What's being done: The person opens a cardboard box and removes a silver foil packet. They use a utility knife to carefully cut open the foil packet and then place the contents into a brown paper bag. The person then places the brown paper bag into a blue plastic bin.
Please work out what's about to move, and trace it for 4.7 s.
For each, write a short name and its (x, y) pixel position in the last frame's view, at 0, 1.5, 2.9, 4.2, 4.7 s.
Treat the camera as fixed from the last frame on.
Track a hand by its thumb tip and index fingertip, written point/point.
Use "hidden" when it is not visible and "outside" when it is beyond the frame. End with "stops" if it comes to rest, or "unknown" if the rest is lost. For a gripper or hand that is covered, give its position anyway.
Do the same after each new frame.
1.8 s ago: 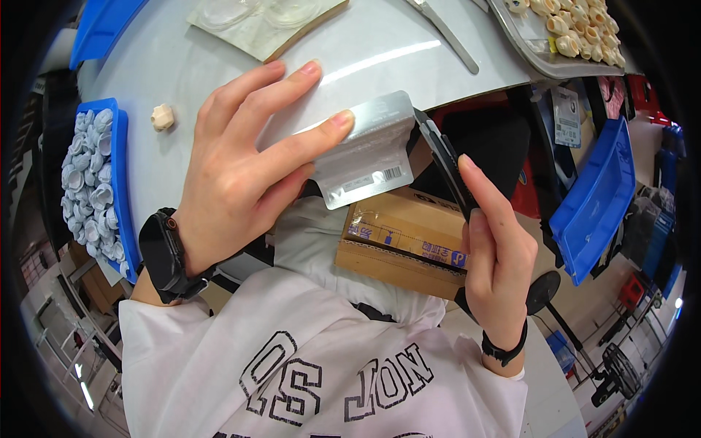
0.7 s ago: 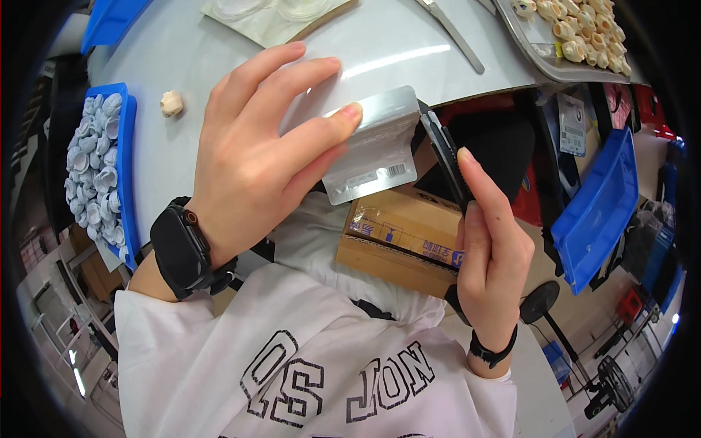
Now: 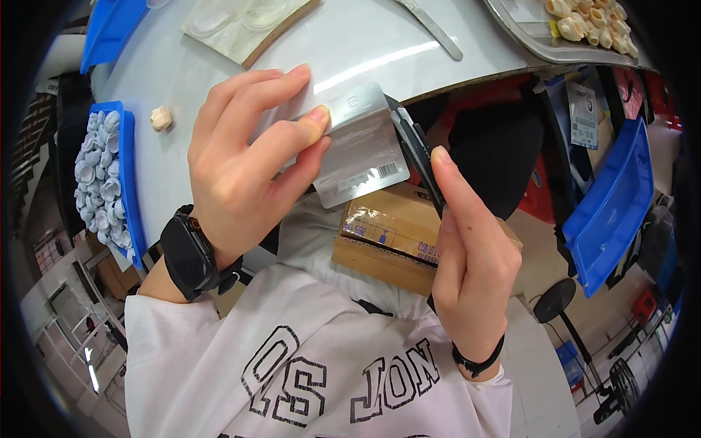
black utility knife: (419, 157) (415, 159) (400, 169) (381, 174) (379, 175)
right hand: (443, 221)/(441, 151) (440, 222)/(441, 153) (427, 234)/(420, 164) (420, 236)/(403, 183) (418, 240)/(403, 185)

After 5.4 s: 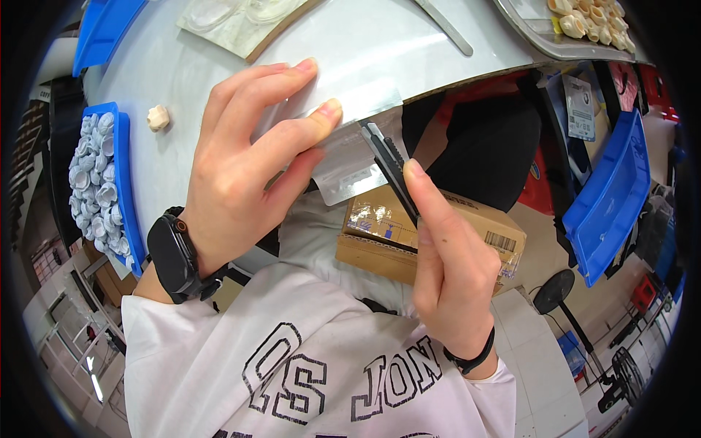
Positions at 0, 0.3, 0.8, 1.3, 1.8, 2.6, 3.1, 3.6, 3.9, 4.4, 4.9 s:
black utility knife: (392, 170) (394, 169) (395, 168) (395, 167) (396, 166) (388, 170) (378, 172) (370, 175) (366, 177) (404, 184) (461, 117)
left hand: (293, 148)/(327, 111) (279, 158)/(327, 112) (290, 155)/(308, 122) (290, 151)/(301, 131) stops
right hand: (425, 234)/(414, 166) (427, 232)/(416, 163) (428, 229)/(417, 159) (441, 223)/(419, 171) (442, 223)/(421, 170) (426, 232)/(411, 181) (408, 239)/(394, 172) (400, 245)/(383, 179) (393, 247)/(374, 181) (422, 240)/(440, 170) (398, 151)/(414, 127)

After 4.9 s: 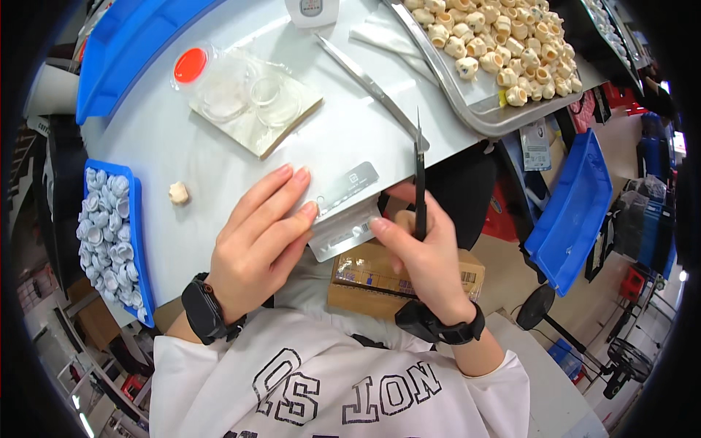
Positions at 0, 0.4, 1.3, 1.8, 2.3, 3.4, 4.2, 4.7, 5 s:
silver foil packet with barcode: (342, 219) (363, 256) (408, 334) (379, 348) (405, 334) (434, 349) (404, 333) (406, 320) (401, 319)
black utility knife: (421, 186) (473, 204) (520, 295) (470, 203) (378, 123) stops
left hand: (297, 230)/(308, 209) (319, 253)/(304, 192) (381, 343)/(396, 290) (344, 344)/(370, 275) (350, 353)/(376, 333) (397, 368)/(412, 343) (387, 326)/(406, 294) (397, 314)/(416, 282) (389, 313)/(409, 281)
right hand: (373, 221)/(384, 197) (414, 240)/(418, 246) (541, 310)/(478, 306) (467, 247)/(474, 192) (421, 183)/(424, 125) (433, 353)/(461, 355) (441, 333)/(434, 334) (435, 326)/(424, 322) (432, 331)/(418, 323)

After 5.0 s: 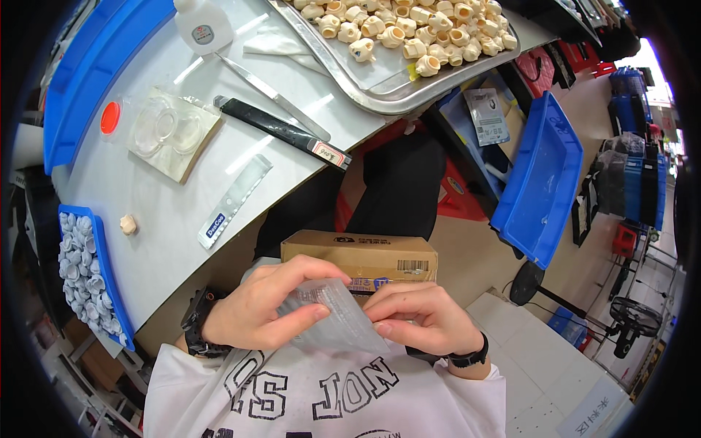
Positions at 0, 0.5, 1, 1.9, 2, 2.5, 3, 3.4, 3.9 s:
silver foil packet with barcode: (341, 320) (345, 325) (343, 276) (339, 304) (341, 309) (340, 310) (354, 327) (318, 342) (326, 330)
left hand: (325, 315)/(340, 280) (323, 317)/(359, 289) (369, 344)/(325, 329) (358, 384)/(318, 372) (360, 392)/(320, 378) (347, 358)/(309, 360) (365, 333)/(371, 267) (339, 323)/(318, 298) (346, 337)/(339, 256)
right hand: (379, 329)/(364, 323) (371, 329)/(369, 325) (355, 334)/(357, 329) (348, 392)/(366, 378) (351, 391)/(368, 385) (376, 349)/(403, 349) (363, 327)/(392, 337) (363, 334)/(380, 332) (362, 330)/(372, 313)

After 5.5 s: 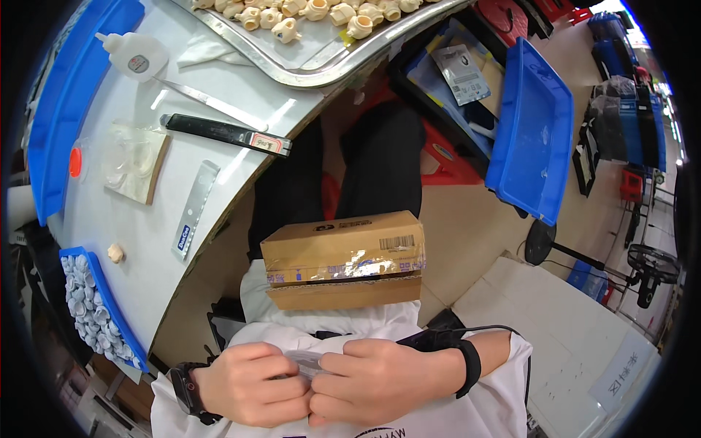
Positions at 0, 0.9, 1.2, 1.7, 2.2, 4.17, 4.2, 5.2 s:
silver foil packet with barcode: (306, 365) (330, 371) (323, 337) (370, 265) (387, 305) outside outside hidden
taped cardboard box: (343, 261) (343, 261) (343, 261) (330, 245) (351, 260) (522, 26) (520, 26) hidden
left hand: (299, 397)/(297, 396) (299, 386)/(289, 375) (310, 356)/(306, 303) (297, 275)/(274, 217) (298, 285)/(286, 222) (318, 8)/(298, 10) (318, 9)/(298, 12) (326, 60)/(333, 62)
right hand: (314, 411)/(346, 396) (363, 384)/(387, 373) (372, 340)/(376, 334) (397, 257)/(426, 231) (413, 302)/(438, 237) (513, 7)/(530, 41) (510, 4)/(525, 40) outside

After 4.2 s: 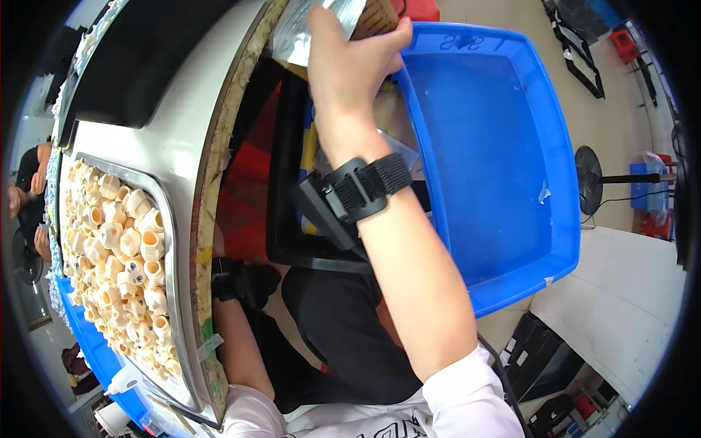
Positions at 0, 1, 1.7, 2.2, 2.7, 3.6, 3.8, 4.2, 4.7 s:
silver foil packet with barcode: (298, 31) hidden (312, 165) (235, 285) (277, 363) (329, 392) (337, 395) stops
printed foil packet with brown paper bag: (369, 158) (369, 158) (369, 158) (369, 158) (369, 158) (350, 157) (357, 158) (374, 154) (378, 153)
left hand: (192, 205)/(189, 202) (234, 248)/(247, 231) (225, 242)/(239, 224) (220, 305)/(229, 290) (257, 366)/(268, 354) (306, 378)/(315, 367) (328, 383)/(329, 365) (341, 390)/(326, 364) (334, 384)/(322, 364)
right hand: (317, 18)/(403, 30) (285, 29)/(294, 28) (318, 167)/(322, 139) (248, 207)/(266, 173) (254, 29)/(266, 5) (368, 152)/(372, 110) (372, 146)/(379, 115) (375, 139)/(390, 110) (378, 136)/(379, 114)

